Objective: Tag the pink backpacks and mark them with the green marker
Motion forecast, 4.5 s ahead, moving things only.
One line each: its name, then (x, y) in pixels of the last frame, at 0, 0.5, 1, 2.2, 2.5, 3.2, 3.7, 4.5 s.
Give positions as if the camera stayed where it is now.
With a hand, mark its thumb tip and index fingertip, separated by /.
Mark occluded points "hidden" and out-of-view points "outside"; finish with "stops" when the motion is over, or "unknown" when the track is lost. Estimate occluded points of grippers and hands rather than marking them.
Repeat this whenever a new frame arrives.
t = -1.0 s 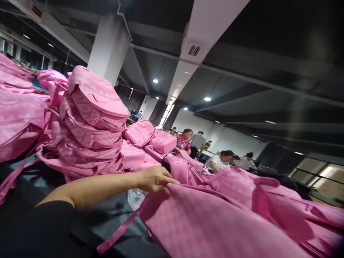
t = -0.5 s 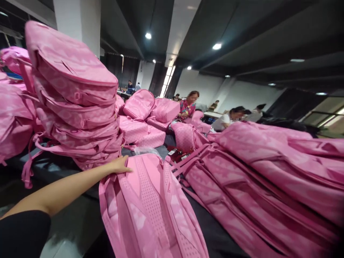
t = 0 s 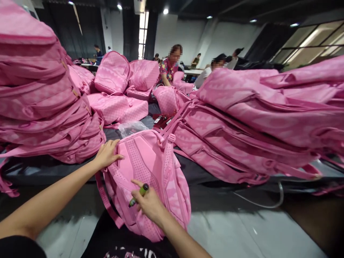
pink backpack: (145, 183) (149, 175) (154, 172) (155, 170) (155, 171) (157, 168) (158, 165) (156, 165)
left hand: (122, 156)/(120, 141) (160, 161)/(161, 157) (164, 156)/(157, 153) (163, 166)/(161, 159) (164, 166)/(162, 160) (160, 164)/(156, 155) (151, 150)/(144, 143) (155, 157)/(150, 149)

